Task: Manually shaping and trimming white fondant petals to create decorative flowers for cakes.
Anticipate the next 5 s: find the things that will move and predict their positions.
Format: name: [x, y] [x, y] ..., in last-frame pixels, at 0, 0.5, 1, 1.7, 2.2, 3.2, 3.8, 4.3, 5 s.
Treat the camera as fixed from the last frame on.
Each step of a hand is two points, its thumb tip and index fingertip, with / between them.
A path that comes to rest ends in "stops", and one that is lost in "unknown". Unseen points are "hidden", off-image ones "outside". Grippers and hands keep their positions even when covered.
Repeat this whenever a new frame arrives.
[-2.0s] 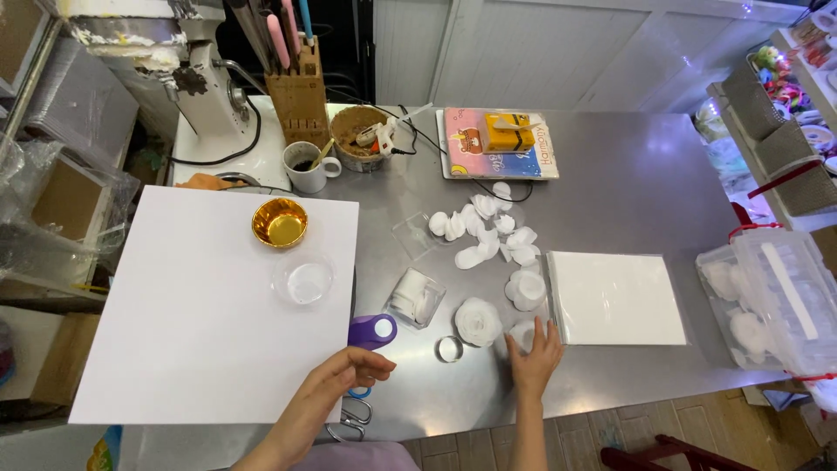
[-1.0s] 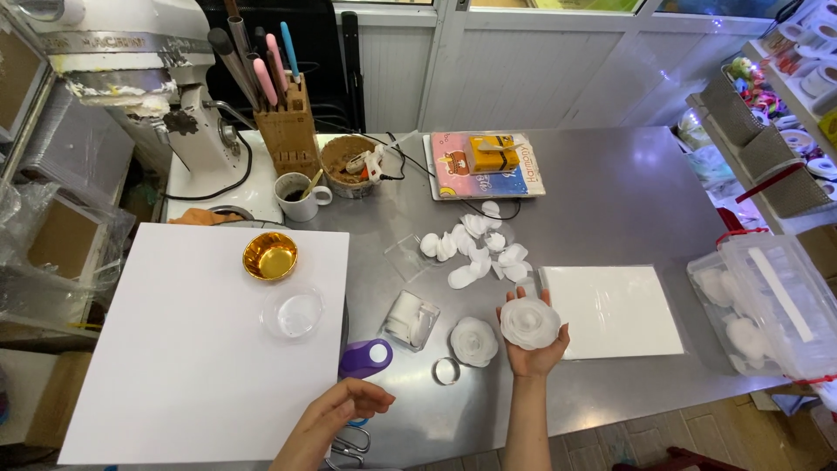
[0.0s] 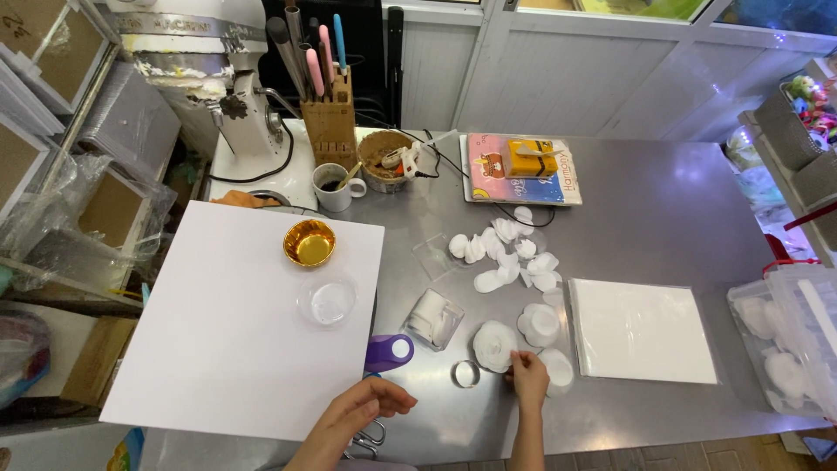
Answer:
large white layered flower: [494, 345] [464, 337] [237, 366] [229, 369] [223, 371] stops
blue-handled scissors: [373, 415] [373, 415] [377, 414] [384, 413] [492, 301] [440, 319] [436, 322] [479, 326] [354, 410]
white square cake board: [251, 317] [251, 317] [251, 317] [251, 317] [259, 319] [258, 322] [260, 329] [233, 337] [233, 337]
thin white petal: hidden hidden hidden hidden hidden hidden hidden [439, 339] [280, 393]
left hand: [373, 397]/[401, 399] [369, 371]/[390, 355] [219, 364]/[220, 345] [267, 351]/[254, 331] [351, 427]/[332, 393] [363, 420]/[347, 391] [369, 433]/[353, 397] [376, 406]/[366, 360] [289, 387]/[287, 356]
right hand: [512, 353]/[514, 355] [497, 344]/[493, 345] [427, 373]/[429, 362] [390, 411]/[387, 396] [484, 320]/[492, 298] [446, 329]/[446, 313] [442, 324]/[441, 313] [455, 345]/[465, 317] [345, 446]/[353, 384]

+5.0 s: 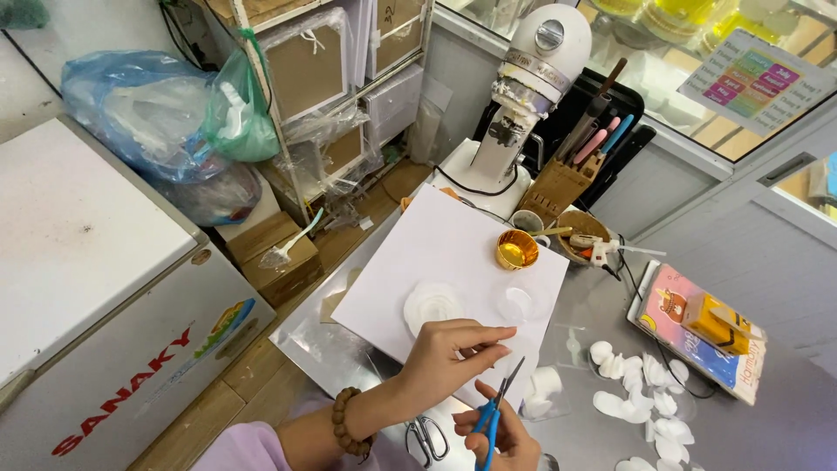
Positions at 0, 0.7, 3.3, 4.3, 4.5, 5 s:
large white layered flower: [432, 307] [432, 307] [432, 307] [463, 329] [463, 317] [441, 319]
blue-handled scissors: [493, 409] [487, 412] [461, 445] hidden hidden hidden
thin white petal: [494, 353] [496, 354] hidden [501, 330] [506, 349] [505, 365]
left hand: [504, 354]/[515, 332] [498, 355]/[508, 335] [457, 271]/[453, 265] [436, 325]/[441, 310] [437, 316]/[453, 293] [407, 298]/[461, 286]

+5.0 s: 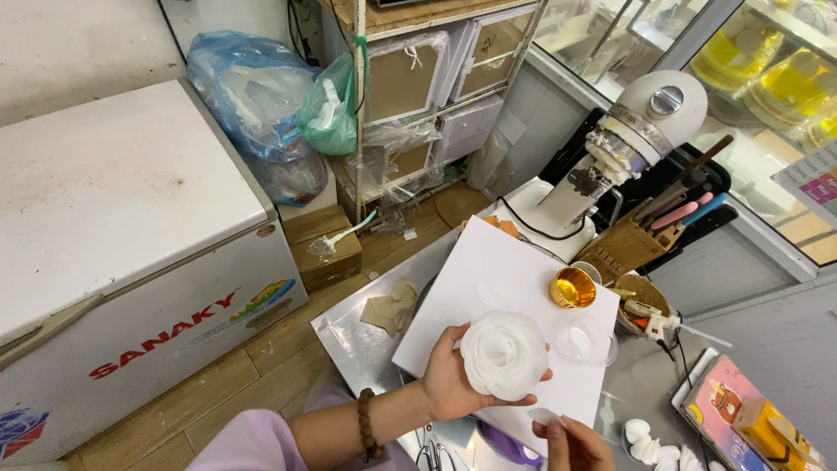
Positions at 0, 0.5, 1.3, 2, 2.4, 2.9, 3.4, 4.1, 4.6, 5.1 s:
large white layered flower: [504, 355] [515, 375] [523, 378] [527, 380] [528, 386] [531, 391] [527, 390] [505, 373] [413, 353] [455, 378]
thin white petal: [544, 416] [564, 395] [533, 380] [542, 396] [538, 386] [537, 383] hidden hidden hidden hidden
left hand: [472, 324]/[529, 327] [482, 339]/[536, 339] [492, 350]/[539, 339] [495, 354]/[539, 339] [499, 363]/[540, 345] [499, 364]/[543, 348] [499, 357]/[548, 352] [472, 339]/[525, 332] [404, 308]/[468, 329] [428, 321]/[473, 350]
right hand: [555, 424]/[562, 413] [568, 411]/[581, 403] [545, 405]/[550, 391] [549, 418]/[556, 407] [546, 406]/[552, 392] [539, 406]/[540, 384] [549, 408]/[549, 390] [580, 348]/[583, 338] [502, 307]/[510, 292] [492, 314]/[506, 303]

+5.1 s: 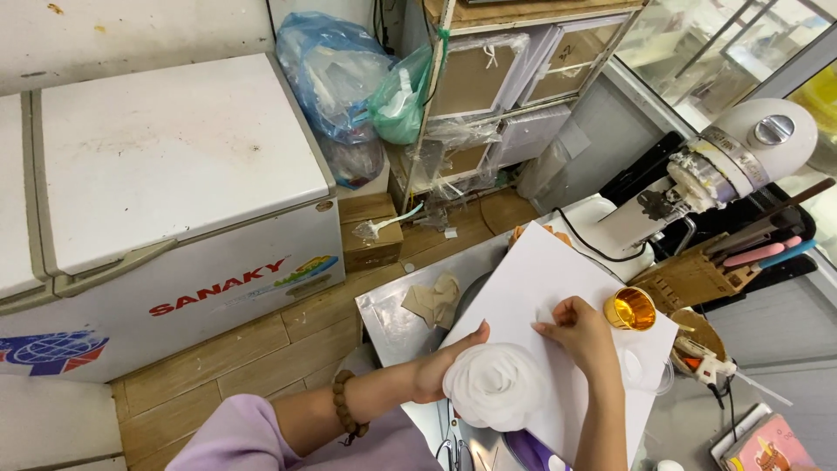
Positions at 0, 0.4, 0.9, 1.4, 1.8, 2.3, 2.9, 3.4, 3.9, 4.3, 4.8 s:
large white layered flower: [497, 385] [512, 404] [524, 415] [525, 416] [526, 419] [524, 423] [525, 423] [503, 386] [488, 348] [505, 359] [515, 373]
small white petal piece: [541, 318] [600, 377] [581, 429] [551, 416] [541, 412] [531, 409] hidden hidden hidden hidden hidden
small white petal piece: hidden hidden hidden hidden hidden hidden hidden hidden [522, 304] [536, 317] [546, 324]
left hand: [480, 323]/[519, 360] [499, 333]/[538, 381] [510, 342]/[544, 389] [514, 344]/[550, 400] [519, 349]/[551, 401] [524, 360]/[542, 413] [522, 360]/[549, 408] [496, 332]/[538, 368] [452, 319]/[490, 324] [470, 327]/[516, 334] [486, 341]/[531, 350]
right hand: [540, 327]/[556, 318] [606, 393]/[613, 385] [590, 440]/[601, 433] [566, 439]/[569, 424] [559, 438]/[558, 420] [545, 432]/[543, 407] [571, 442]/[576, 425] [603, 384]/[612, 373] [520, 311]/[534, 299] [535, 331]/[535, 312] [547, 335]/[545, 318]

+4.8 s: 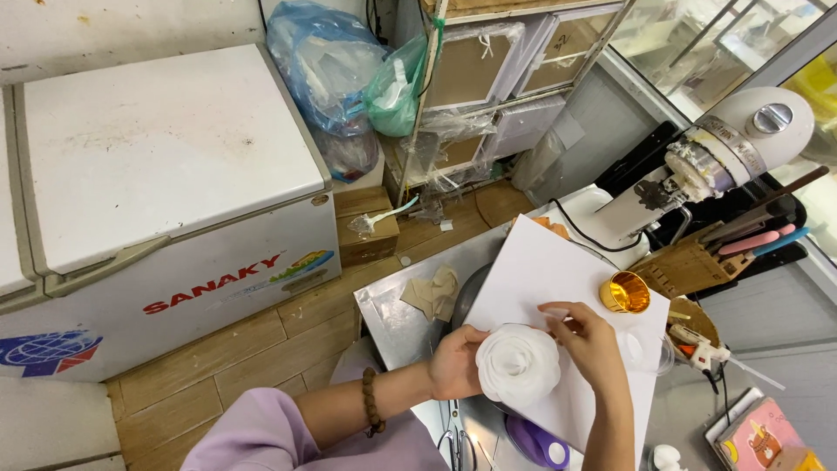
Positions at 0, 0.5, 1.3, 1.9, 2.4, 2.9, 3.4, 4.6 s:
large white layered flower: [517, 364] [515, 363] [523, 371] [527, 377] [527, 377] [529, 376] [525, 383] [523, 386]
small white petal piece: [547, 315] [571, 352] [564, 365] [559, 372] [550, 369] [545, 365] hidden hidden
left hand: [487, 333]/[532, 342] [487, 330]/[526, 341] [508, 317]/[549, 350] [507, 320]/[551, 352] [505, 318]/[553, 351] [507, 319]/[552, 350] [512, 326]/[555, 353] [508, 322]/[554, 361]
right hand: [547, 326]/[545, 309] [576, 357]/[583, 347] [573, 377]/[576, 366] [563, 384]/[569, 377] [562, 386]/[567, 379] [555, 382]/[558, 374] [549, 386]/[537, 366] [554, 401]/[542, 374]

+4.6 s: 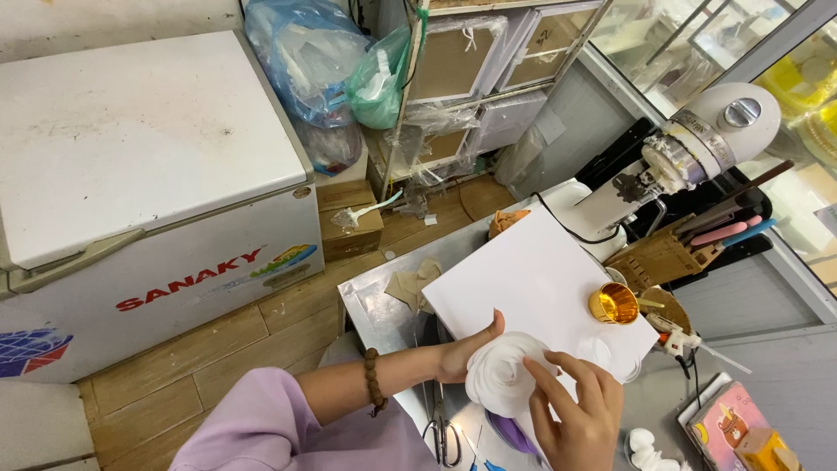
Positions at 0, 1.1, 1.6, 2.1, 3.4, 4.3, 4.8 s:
large white layered flower: [510, 374] [518, 368] [505, 380] [512, 356] [521, 337] [520, 340] [516, 348]
small white petal piece: hidden hidden hidden hidden [586, 337] [550, 343] [538, 331]
left hand: [495, 311]/[540, 349] [505, 296]/[566, 356] [537, 308]/[542, 351] [498, 350]/[509, 337] [491, 311]/[530, 294] [490, 313]/[533, 303] [498, 322]/[539, 317]
right hand: [541, 388]/[530, 362] [549, 399]/[560, 374] [547, 395]/[545, 388] [572, 350]/[573, 343] [596, 352]/[598, 344] [560, 361]/[566, 349] [541, 348]/[542, 337]

